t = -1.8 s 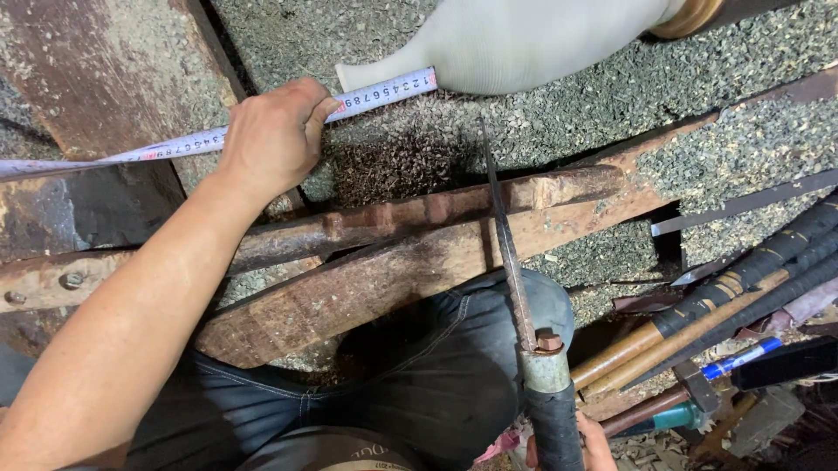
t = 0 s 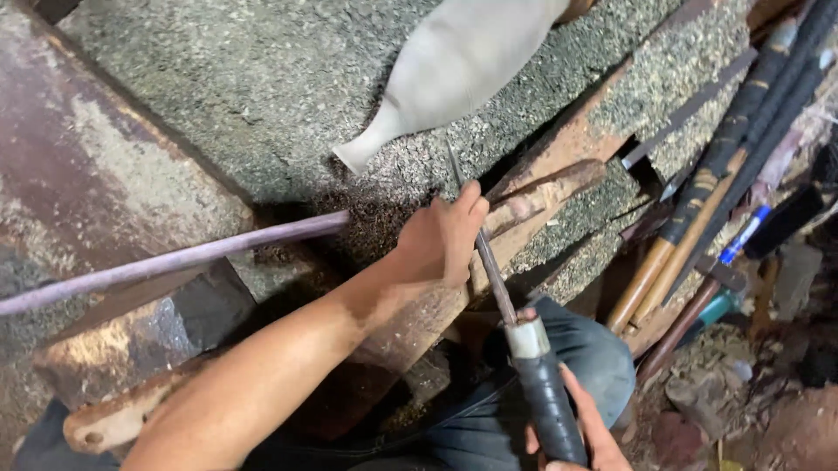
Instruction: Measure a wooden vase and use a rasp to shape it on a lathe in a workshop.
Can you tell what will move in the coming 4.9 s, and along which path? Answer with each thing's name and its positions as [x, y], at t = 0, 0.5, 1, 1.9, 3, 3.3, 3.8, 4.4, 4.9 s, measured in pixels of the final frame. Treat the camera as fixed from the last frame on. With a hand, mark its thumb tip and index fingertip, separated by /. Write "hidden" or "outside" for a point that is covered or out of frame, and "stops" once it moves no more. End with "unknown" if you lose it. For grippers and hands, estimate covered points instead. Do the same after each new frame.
long turning chisel with black wrapped handle: [512, 321] [499, 309] [504, 307] [517, 298] [503, 307] [499, 309] [512, 300] [517, 294] [523, 285]
wooden tool rest bar with bolts: [360, 296] [375, 299] [356, 294] [350, 303] [346, 305] [344, 306] [342, 304] stops
left hand: [459, 250]/[467, 217] [457, 248]/[465, 225] [475, 270]/[461, 226] [464, 253]/[456, 225] [461, 256]/[452, 229] [463, 256]/[454, 229] [462, 249]/[453, 234] [467, 256]/[453, 229] [461, 249]/[451, 220]

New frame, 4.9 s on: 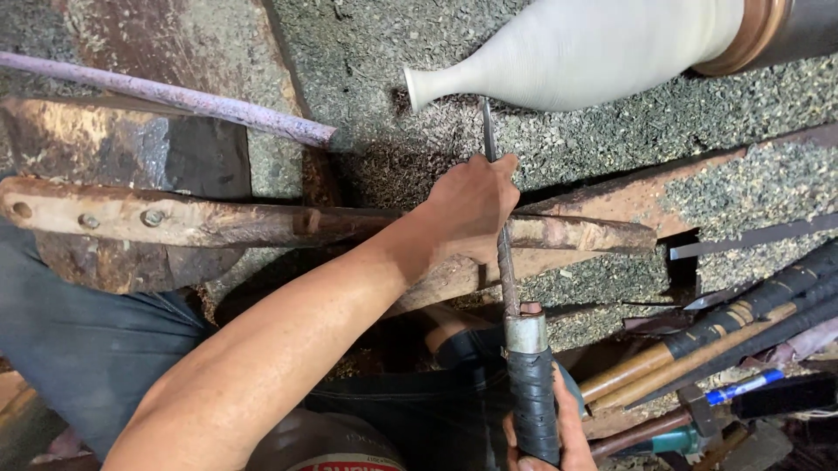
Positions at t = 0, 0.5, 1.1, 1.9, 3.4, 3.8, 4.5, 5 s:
long turning chisel with black wrapped handle: [513, 310] [515, 310] [498, 314] [496, 315] [499, 334] [470, 325] [476, 322] [487, 317]
wooden tool rest bar with bolts: [327, 225] [331, 225] [318, 228] [313, 226] [306, 224] [297, 219] [314, 223] [318, 219]
left hand: [474, 242]/[480, 209] [473, 238]/[480, 209] [477, 243]/[477, 207] [477, 244]/[478, 210] [463, 211]/[472, 185] [446, 237]/[455, 203] [458, 226]/[461, 205] [459, 233]/[459, 207]
right hand: [518, 461]/[551, 365] [520, 460]/[549, 360] outside/[525, 380] outside/[523, 382] [548, 411]/[515, 407] [512, 416]/[475, 387] [478, 444]/[510, 390] [540, 385]/[494, 388]

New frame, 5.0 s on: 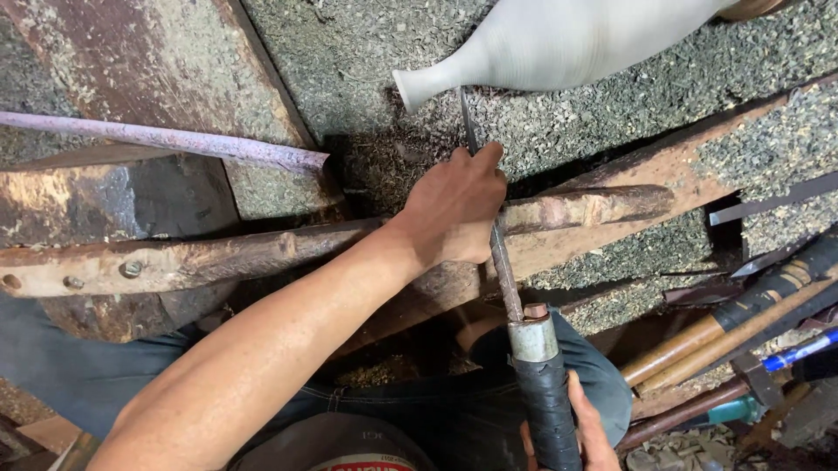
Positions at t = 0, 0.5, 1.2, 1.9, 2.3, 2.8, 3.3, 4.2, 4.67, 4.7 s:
long turning chisel with black wrapped handle: [516, 317] [529, 311] [510, 319] [488, 326] [493, 325] [507, 322] [518, 315] [564, 320] [601, 329] [599, 328]
left hand: [476, 235]/[472, 206] [466, 236]/[463, 204] [461, 244]/[471, 204] [466, 239]/[465, 211] [470, 235]/[473, 217] [476, 234]/[472, 210] [477, 211]/[472, 197] [442, 216]/[481, 150] [428, 95]/[428, 76] [422, 94]/[422, 81]
right hand: [581, 378]/[533, 385] [604, 361]/[554, 374] [539, 437]/[542, 386] outside/[523, 392] outside/[532, 394] [507, 466]/[549, 385] [540, 452]/[572, 377] [639, 435]/[626, 377] [672, 400]/[638, 411] [669, 399]/[637, 407]

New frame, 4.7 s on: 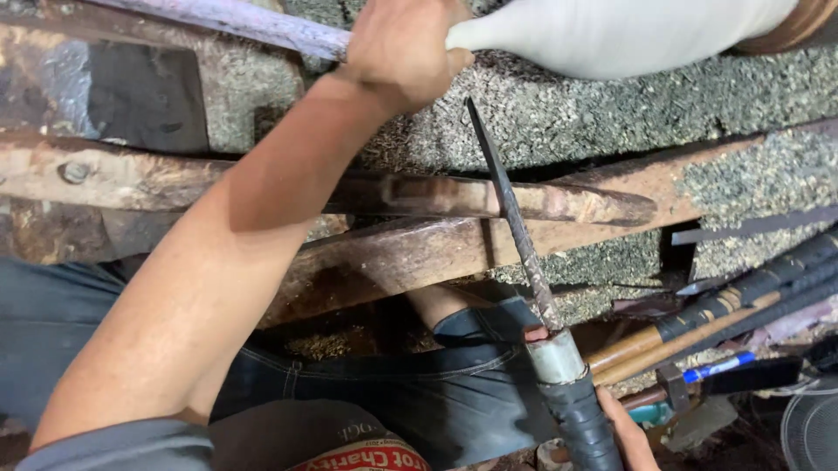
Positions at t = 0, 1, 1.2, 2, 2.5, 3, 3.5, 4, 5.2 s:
long turning chisel with black wrapped handle: [554, 326] [545, 282] [544, 281] [540, 284] [531, 287] [520, 292] [507, 297] [511, 296] [523, 288]
wooden tool rest bar with bolts: [327, 192] [305, 182] stops
left hand: [455, 51]/[456, 38] [479, 164]/[475, 156] [477, 166]/[475, 158] [484, 168]/[477, 163] [481, 173]/[475, 167] [491, 173]/[485, 172] [500, 169]/[494, 171] [502, 161]/[495, 164] [509, 169]/[488, 178]
right hand: [606, 396]/[575, 401] [579, 427]/[592, 341] [585, 426]/[595, 344] [574, 427]/[587, 345] [548, 432]/[571, 353] [525, 437]/[553, 357] [493, 446]/[528, 365] [501, 442]/[535, 368] [538, 433]/[559, 352]

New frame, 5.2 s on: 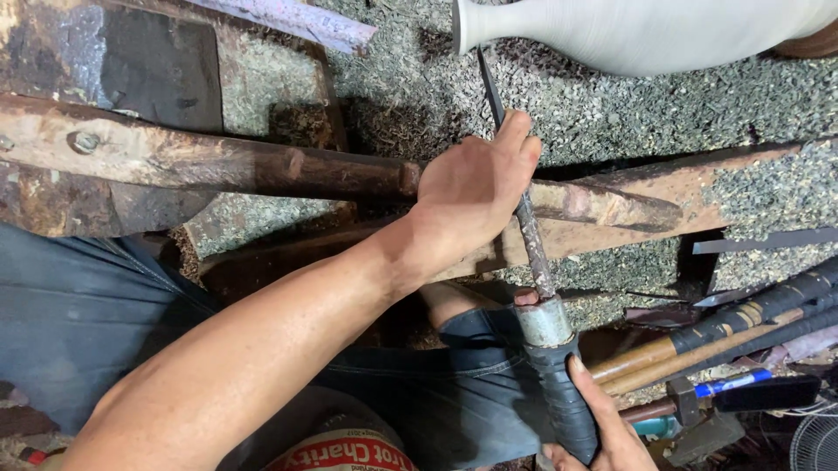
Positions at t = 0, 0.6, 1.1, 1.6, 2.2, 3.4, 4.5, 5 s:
long turning chisel with black wrapped handle: [546, 293] [530, 298] [518, 301] [508, 301] [492, 309] [569, 290] [561, 293] [555, 297]
left hand: [544, 168]/[519, 176] [517, 168]/[517, 157] [491, 166]/[533, 140] [492, 174]/[534, 137] [481, 198]/[551, 151] [468, 174]/[499, 133] [486, 152]/[505, 137] [516, 171]/[490, 166]
right hand: [550, 443]/[576, 361] [508, 448]/[546, 370] [477, 461]/[527, 380] [447, 468]/[510, 386] outside/[484, 399] [599, 441]/[611, 360] [579, 436]/[598, 358] [561, 443]/[588, 363]

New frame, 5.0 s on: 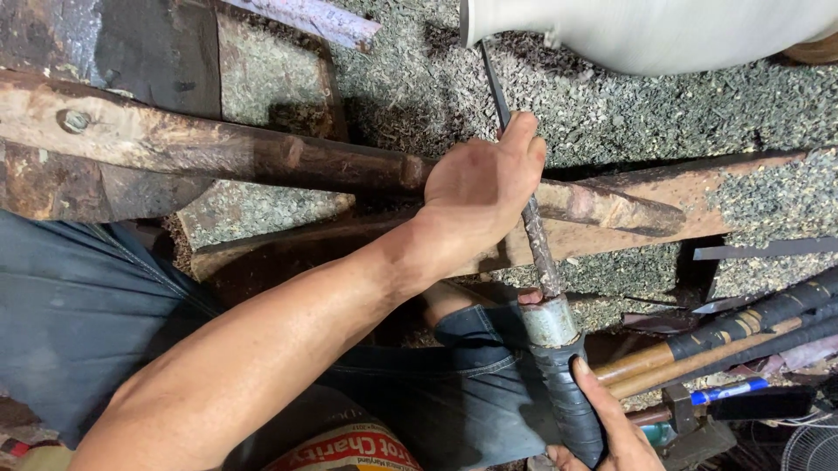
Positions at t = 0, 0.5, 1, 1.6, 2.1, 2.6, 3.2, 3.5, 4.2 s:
long turning chisel with black wrapped handle: [551, 292] [544, 295] [527, 293] [515, 294] [505, 290] [495, 289] [478, 346] [512, 332] [546, 288]
wooden tool rest bar with bolts: [327, 164] [329, 164] [321, 158] [321, 159] [323, 159] [321, 159] [347, 164] [347, 164] [321, 152]
left hand: [515, 158]/[489, 152] [496, 148]/[499, 119] [512, 161]/[509, 150] [466, 143]/[533, 135] [490, 159]/[530, 128] [502, 162]/[532, 138] [528, 22]/outside [497, 54]/[506, 6] [491, 162]/[503, 139]
right hand: [553, 443]/[582, 361] [532, 444]/[566, 368] [503, 444]/[546, 368] [471, 458]/[525, 377] [443, 459]/[508, 377] [409, 456]/[485, 374] [473, 455]/[483, 419] [513, 460]/[542, 406] [551, 456]/[574, 369]

